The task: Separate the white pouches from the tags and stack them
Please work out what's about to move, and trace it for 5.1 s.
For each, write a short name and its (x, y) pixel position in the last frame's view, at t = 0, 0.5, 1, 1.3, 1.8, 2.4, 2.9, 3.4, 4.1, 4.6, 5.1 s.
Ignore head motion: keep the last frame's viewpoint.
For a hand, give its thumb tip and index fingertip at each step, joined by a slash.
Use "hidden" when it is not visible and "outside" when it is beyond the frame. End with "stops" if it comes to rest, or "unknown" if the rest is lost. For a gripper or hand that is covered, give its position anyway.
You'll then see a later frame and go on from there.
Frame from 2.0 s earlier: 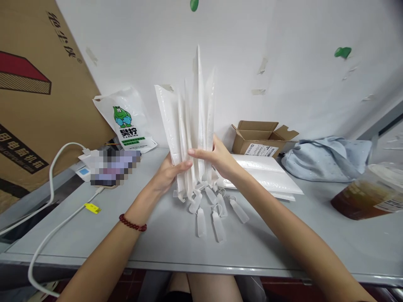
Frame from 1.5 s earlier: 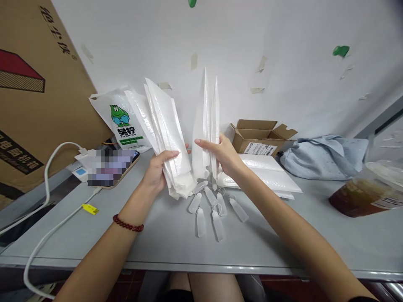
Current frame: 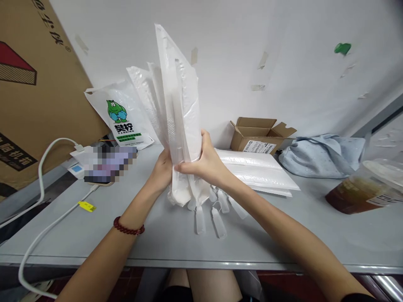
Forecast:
stack of white padded pouches: (176, 122) (204, 114) (196, 123) (205, 132) (182, 130) (183, 148) (182, 152) (179, 154) (178, 155) (171, 152) (180, 152)
left hand: (181, 147)/(188, 144) (189, 149)/(186, 159) (194, 160)/(191, 151) (183, 147)/(184, 142) (159, 142)/(154, 137) (159, 154)/(156, 143) (149, 138)/(154, 141) (149, 139)/(150, 138) (156, 158)/(153, 154) (154, 155)/(149, 152) (163, 153)/(158, 152)
right hand: (177, 164)/(191, 124) (200, 136)/(213, 116) (199, 131)/(205, 125) (209, 129)/(205, 128) (210, 135)/(214, 130) (209, 151)/(211, 140) (205, 152)/(209, 140) (202, 144)/(210, 137) (215, 134)/(211, 138) (212, 153)/(217, 155) (213, 160)/(221, 159)

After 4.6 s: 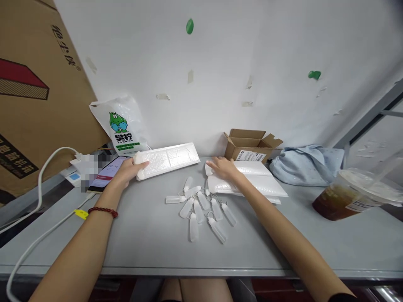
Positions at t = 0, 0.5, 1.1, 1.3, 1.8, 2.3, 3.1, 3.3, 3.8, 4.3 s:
stack of white padded pouches: (167, 160) (176, 160) (202, 156) (206, 155) (197, 156) stops
stack of white padded pouches: (251, 179) (251, 179) (251, 179) (251, 179) (253, 186) (257, 151) (219, 160) (220, 158) (221, 153) (220, 159)
left hand: (152, 163)/(147, 160) (160, 161)/(156, 160) (186, 155)/(178, 151) (191, 153)/(177, 143) (252, 206)/(252, 168) (238, 169)/(234, 145) (214, 182)/(209, 149) (208, 168)/(203, 153) (211, 169)/(203, 157) (217, 170)/(203, 158)
right hand: (207, 161)/(212, 163) (207, 167)/(215, 167) (215, 171)/(221, 172) (234, 157)/(234, 163) (266, 163)/(268, 170) (289, 140)/(264, 145) (222, 176)/(222, 154) (226, 175)/(224, 160) (226, 174)/(225, 159) (221, 178)/(228, 149)

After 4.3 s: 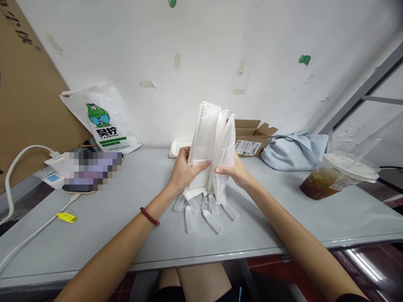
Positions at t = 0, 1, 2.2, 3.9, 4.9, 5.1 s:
stack of white padded pouches: (212, 149) (218, 155) (219, 153) (204, 138) (199, 128) (202, 134)
left hand: (210, 162)/(195, 150) (210, 165)/(203, 154) (222, 182)/(208, 143) (189, 145)/(183, 139) (186, 142)/(174, 133) unknown
right hand: (214, 169)/(220, 140) (215, 171)/(217, 143) (216, 169)/(212, 156) (221, 160)/(223, 152) (228, 150)/(230, 142) (222, 154)/(224, 142)

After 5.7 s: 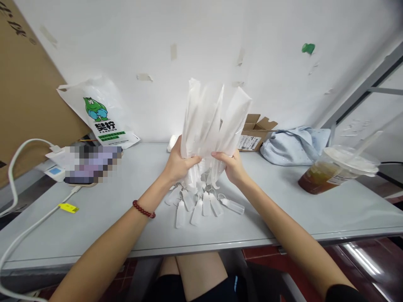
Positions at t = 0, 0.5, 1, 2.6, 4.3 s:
stack of white padded pouches: (210, 130) (166, 123) (167, 128) (175, 130) (205, 131)
left hand: (204, 157)/(197, 141) (175, 139)/(169, 132) (177, 142)/(171, 135) (183, 146)/(175, 134) (192, 148)/(178, 132)
right hand: (211, 153)/(208, 151) (245, 132)/(238, 128) (237, 136)/(237, 132) (260, 125)/(256, 124) (228, 140)/(230, 130)

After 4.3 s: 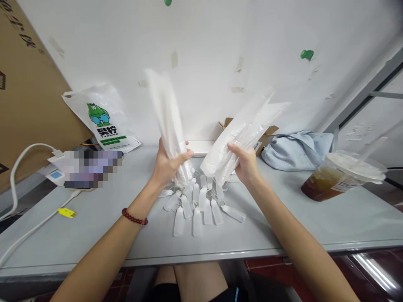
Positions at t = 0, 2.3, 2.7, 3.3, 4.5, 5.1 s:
stack of white padded pouches: (205, 136) (192, 147) (194, 150) (193, 144) (177, 140) (179, 134)
left hand: (192, 153)/(178, 137) (168, 140)/(166, 141) (173, 142)/(175, 142) (176, 141)/(175, 134) (151, 132)/(148, 123) (163, 136)/(158, 126)
right hand: (228, 145)/(230, 135) (213, 173)/(204, 161) (213, 167)/(202, 167) (219, 160)/(202, 154) (222, 159)/(205, 155) (234, 139)/(228, 136)

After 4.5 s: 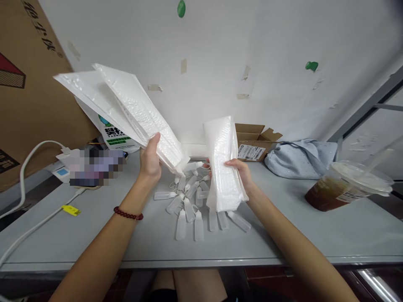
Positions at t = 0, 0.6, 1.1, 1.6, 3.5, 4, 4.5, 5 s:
stack of white padded pouches: (183, 143) (185, 137) (208, 138) (211, 136) (210, 153) (216, 159) (220, 162) (232, 149)
left hand: (159, 134)/(155, 125) (169, 139)/(166, 129) (195, 150)/(194, 147) (207, 163)/(204, 155) (210, 161)/(209, 151) (215, 167)/(212, 152) (220, 172)/(217, 159) (217, 168)/(210, 151)
right hand: (227, 164)/(209, 159) (240, 144)/(233, 141) (226, 152)/(245, 136) (223, 157)/(228, 143) unknown

